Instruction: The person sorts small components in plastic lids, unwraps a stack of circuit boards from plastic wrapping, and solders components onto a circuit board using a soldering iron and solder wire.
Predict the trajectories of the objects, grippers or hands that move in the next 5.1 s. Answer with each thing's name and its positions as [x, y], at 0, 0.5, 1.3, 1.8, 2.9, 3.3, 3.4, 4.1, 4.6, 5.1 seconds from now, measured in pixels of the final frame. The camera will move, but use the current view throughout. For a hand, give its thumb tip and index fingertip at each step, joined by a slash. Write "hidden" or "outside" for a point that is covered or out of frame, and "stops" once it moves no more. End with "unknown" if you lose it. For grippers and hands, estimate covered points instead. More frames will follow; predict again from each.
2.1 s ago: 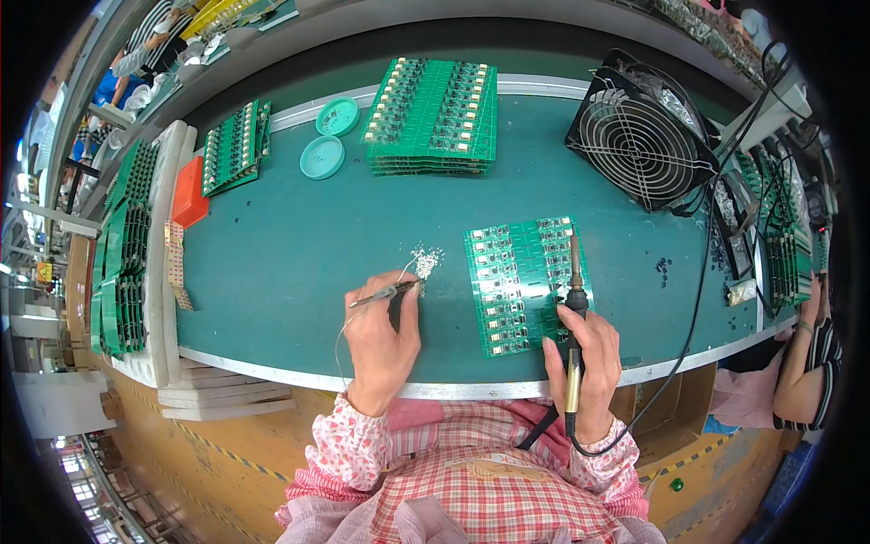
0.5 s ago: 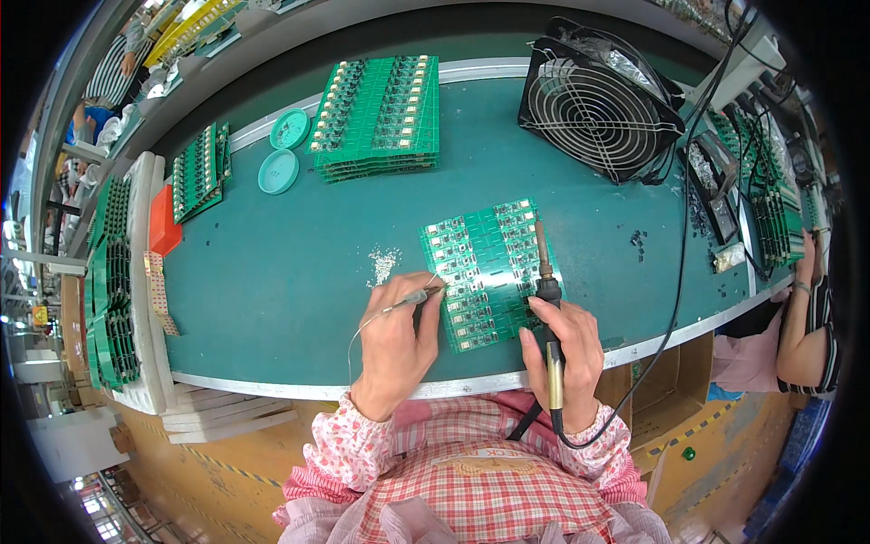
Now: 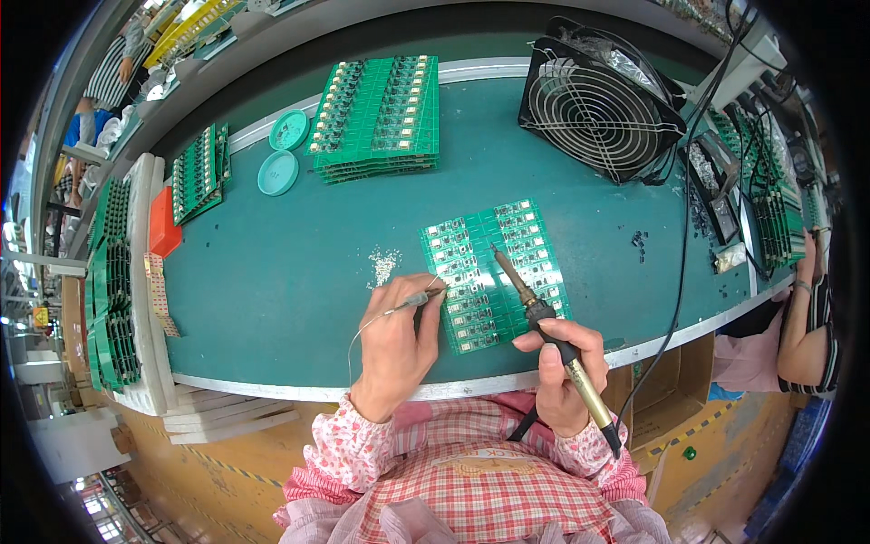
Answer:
soldering iron: [553, 335] [555, 333] [557, 332] [553, 332] [538, 342] [538, 345] [537, 347] [528, 343] [544, 338] [553, 340]
metal tweezers: [415, 299] [401, 292] [381, 299] [410, 297] [415, 297] [417, 297] [418, 297] [419, 297] [419, 296] [341, 300]
solder wire: [377, 317] [363, 307] [349, 313] [369, 314] [373, 314] [374, 313] [375, 313] [376, 313] [376, 314] [324, 315]
left hand: [433, 301]/[438, 284] [419, 296]/[423, 284] [405, 300]/[408, 288] [427, 300]/[432, 287] stops

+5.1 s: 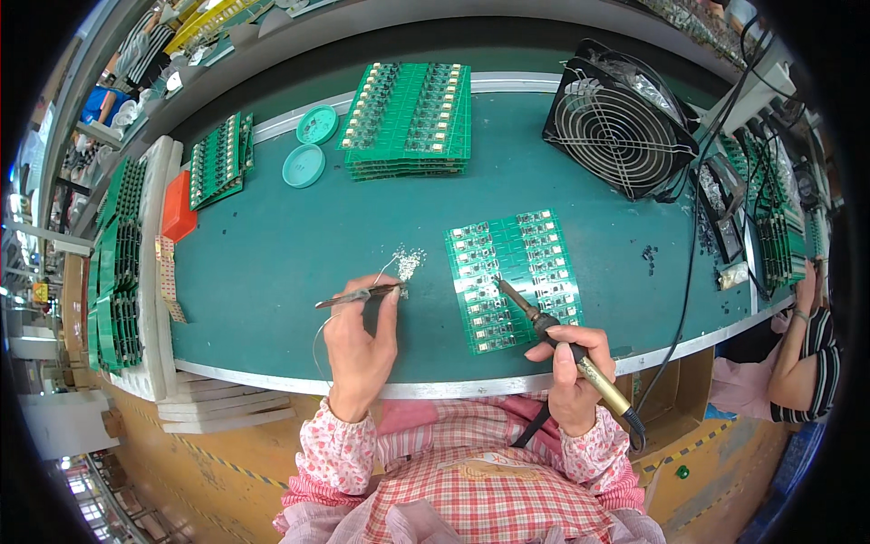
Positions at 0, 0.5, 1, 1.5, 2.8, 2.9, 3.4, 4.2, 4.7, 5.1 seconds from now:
soldering iron: [565, 344] [564, 344] [563, 343] [565, 344] [560, 344] [560, 344] [561, 356] [551, 357] [544, 366] [561, 344]
metal tweezers: [360, 295] [367, 293] [367, 291] [371, 291] [440, 312] stops
solder wire: [343, 309] [344, 311] [344, 310] [347, 310] [397, 326] stops
left hand: [392, 296]/[390, 286] [393, 290]/[390, 286] [393, 288]/[392, 284] [394, 289]/[394, 283] [453, 313]/[462, 300] stops
right hand: [555, 347]/[553, 332] [554, 347]/[552, 333] [555, 348]/[554, 334] [554, 349]/[554, 335] [549, 350]/[549, 336] [548, 350]/[550, 337] [549, 368]/[550, 350] [533, 354]/[532, 343] [523, 367]/[522, 354] [543, 353]/[545, 334]

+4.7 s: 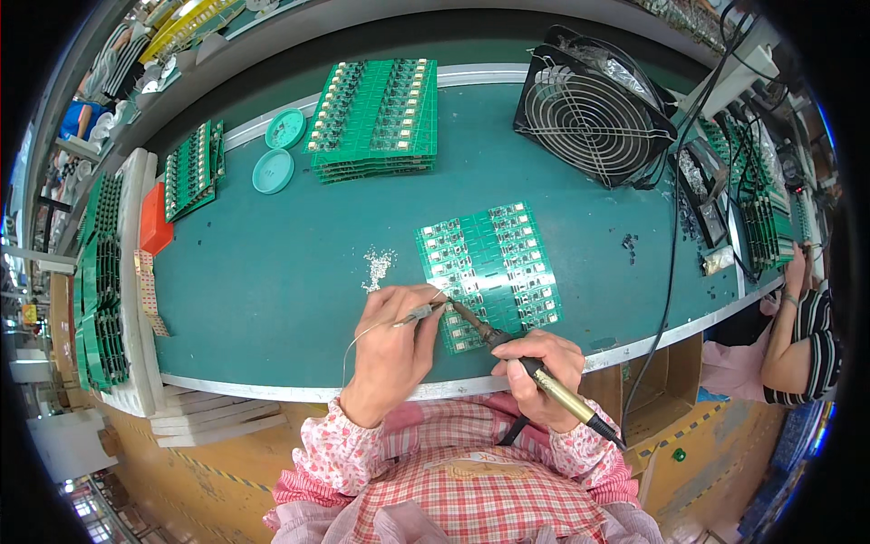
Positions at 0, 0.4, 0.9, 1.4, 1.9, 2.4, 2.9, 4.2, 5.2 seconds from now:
soldering iron: [525, 362] [541, 338] [518, 307] [501, 315] [526, 326] [535, 314] hidden [539, 315] [540, 323]
metal tweezers: [421, 311] [419, 310] [350, 307] [350, 308] [351, 309] [351, 310] [353, 305] [386, 315] [409, 309]
solder wire: [378, 325] [377, 322] [325, 323] [326, 327] [327, 331] [328, 335] [328, 329] [354, 335] [374, 326]
left hand: [434, 313]/[439, 299] [434, 311]/[439, 297] [377, 301]/[376, 289] [348, 299]/[345, 291] [397, 298]/[397, 286] [376, 312]/[373, 299] [378, 305]/[378, 291] [406, 311]/[409, 301] [428, 308]/[434, 294]
right hand: [503, 364]/[502, 351] [523, 348]/[524, 329] [493, 330]/[501, 286] [477, 336]/[488, 301] [501, 326]/[514, 291] [511, 331]/[520, 299] unknown

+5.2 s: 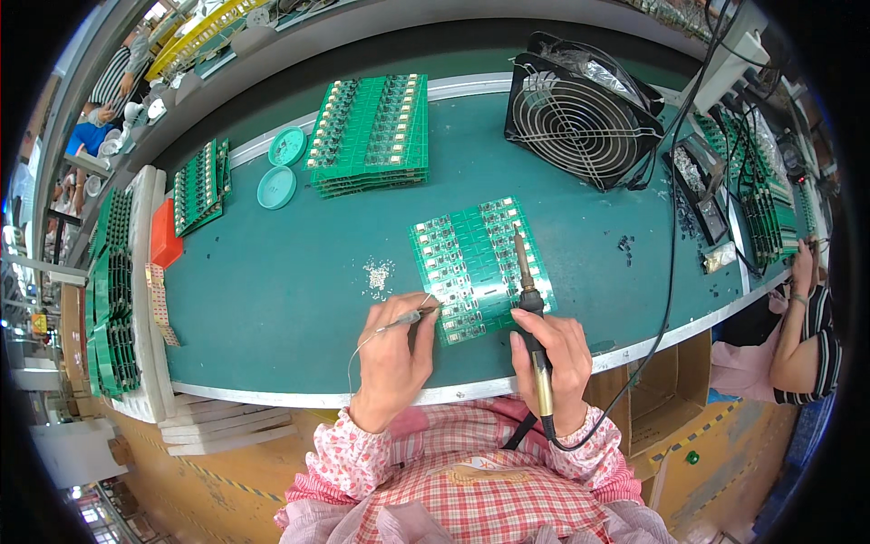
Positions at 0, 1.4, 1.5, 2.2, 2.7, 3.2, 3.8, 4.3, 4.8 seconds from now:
soldering iron: [536, 328] [533, 347] [534, 347] [527, 347] [521, 363] [555, 340] [510, 328] [532, 298] [541, 300]
metal tweezers: [408, 318] [415, 317] [415, 317] [417, 317] [419, 316] [449, 306] [390, 315] [341, 321] [349, 318]
solder wire: [374, 335] [379, 332] [379, 332] [380, 331] [381, 332] [387, 347] [396, 366] [311, 340] [322, 332]
left hand: [427, 317]/[431, 303] [430, 317]/[434, 303] [431, 317]/[434, 303] [431, 316]/[436, 302] [434, 317]/[437, 303] [450, 317]/[452, 303] [444, 361]/[452, 345] [369, 321]/[367, 308] [372, 316]/[371, 304]
right hand: [516, 338]/[519, 312] [525, 357]/[526, 341] [524, 357]/[526, 341] [515, 344]/[511, 336] [502, 361]/[500, 350] [543, 345]/[538, 336] [499, 338]/[500, 336] [505, 333]/[516, 284] [511, 327]/[524, 284]

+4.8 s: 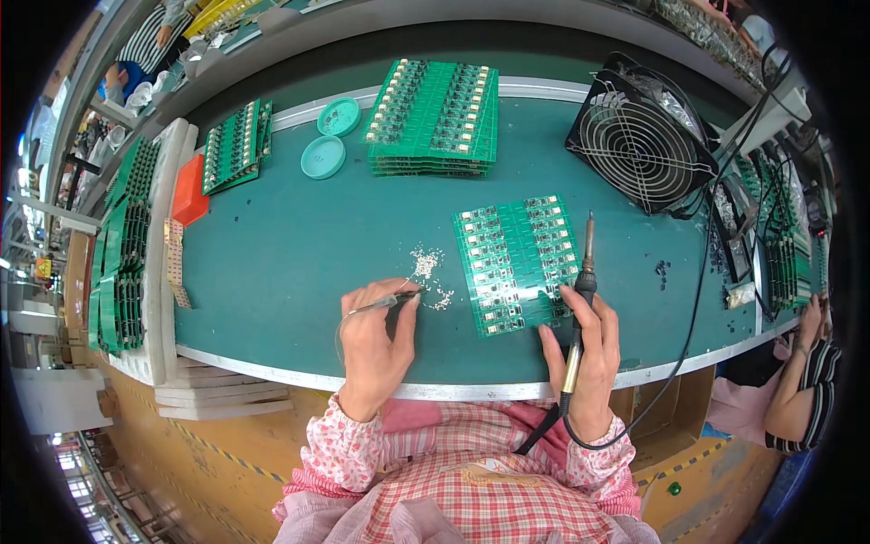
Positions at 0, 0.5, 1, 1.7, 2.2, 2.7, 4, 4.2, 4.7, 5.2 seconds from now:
soldering iron: [580, 310] [580, 311] [591, 315] [588, 322] [589, 327] [581, 371] [557, 374] [557, 375] [576, 366] [579, 365]
metal tweezers: [386, 302] [386, 302] [393, 307] [446, 319] [449, 318] [452, 319] [455, 319] [455, 317] [457, 316] [382, 303]
solder wire: [355, 313] [355, 312] [365, 315] [409, 327] [410, 326] [412, 325] [414, 324] [413, 323] [415, 324] [357, 315]
left hand: [410, 303]/[411, 291] [409, 303]/[413, 289] [422, 306]/[427, 300] [464, 319]/[471, 307] [466, 320]/[474, 306] [466, 319]/[474, 305] [469, 319]/[477, 305] [468, 317]/[476, 305] [471, 317]/[478, 306] [412, 305]/[412, 294]
right hand: [546, 333]/[568, 292] [547, 332]/[567, 293] [555, 332]/[575, 299] [557, 334]/[574, 306] [559, 338]/[577, 315] [564, 382]/[569, 365] [530, 367]/[537, 359] [529, 370]/[536, 361] [559, 362]/[558, 356] [564, 361]/[562, 355]

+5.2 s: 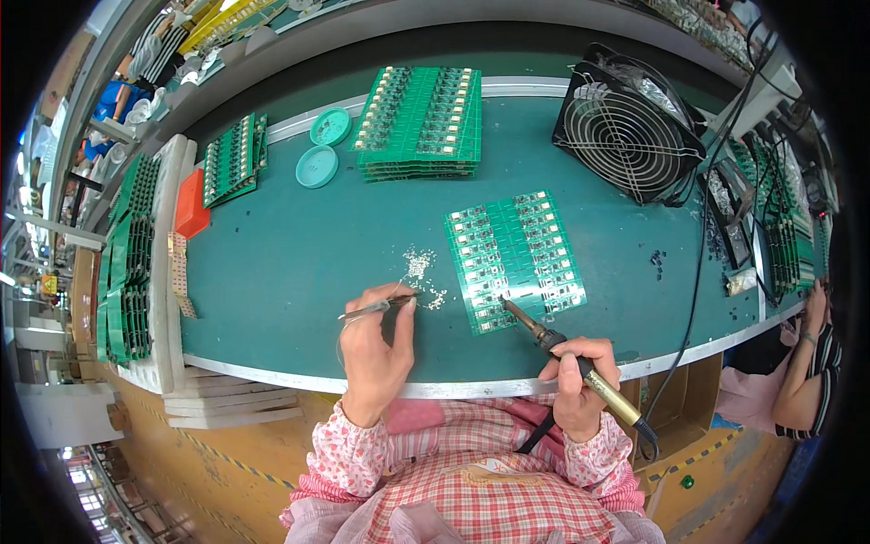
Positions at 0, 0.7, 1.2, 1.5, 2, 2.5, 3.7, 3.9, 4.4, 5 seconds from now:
soldering iron: [575, 359] [576, 359] [577, 359] [576, 359] [577, 361] [575, 362] [578, 381] [578, 380] [567, 372] [559, 372]
metal tweezers: [378, 306] [396, 305] [395, 306] [395, 307] [434, 327] [446, 328] [451, 328] stops
solder wire: [353, 318] [364, 317] [363, 318] [364, 317] [398, 335] [409, 335] stops
left hand: [408, 307]/[407, 295] [415, 304]/[417, 296] [416, 305]/[417, 295] [415, 304]/[419, 296] [454, 326]/[461, 317] [462, 328]/[470, 317] stops
right hand: [560, 356]/[557, 351] [561, 356]/[559, 349] [561, 357]/[559, 351] [560, 357]/[558, 351] [561, 359]/[560, 352] [558, 360]/[558, 353] [566, 391]/[565, 377] [566, 392]/[564, 377] [546, 364]/[545, 362] [534, 369]/[538, 363]

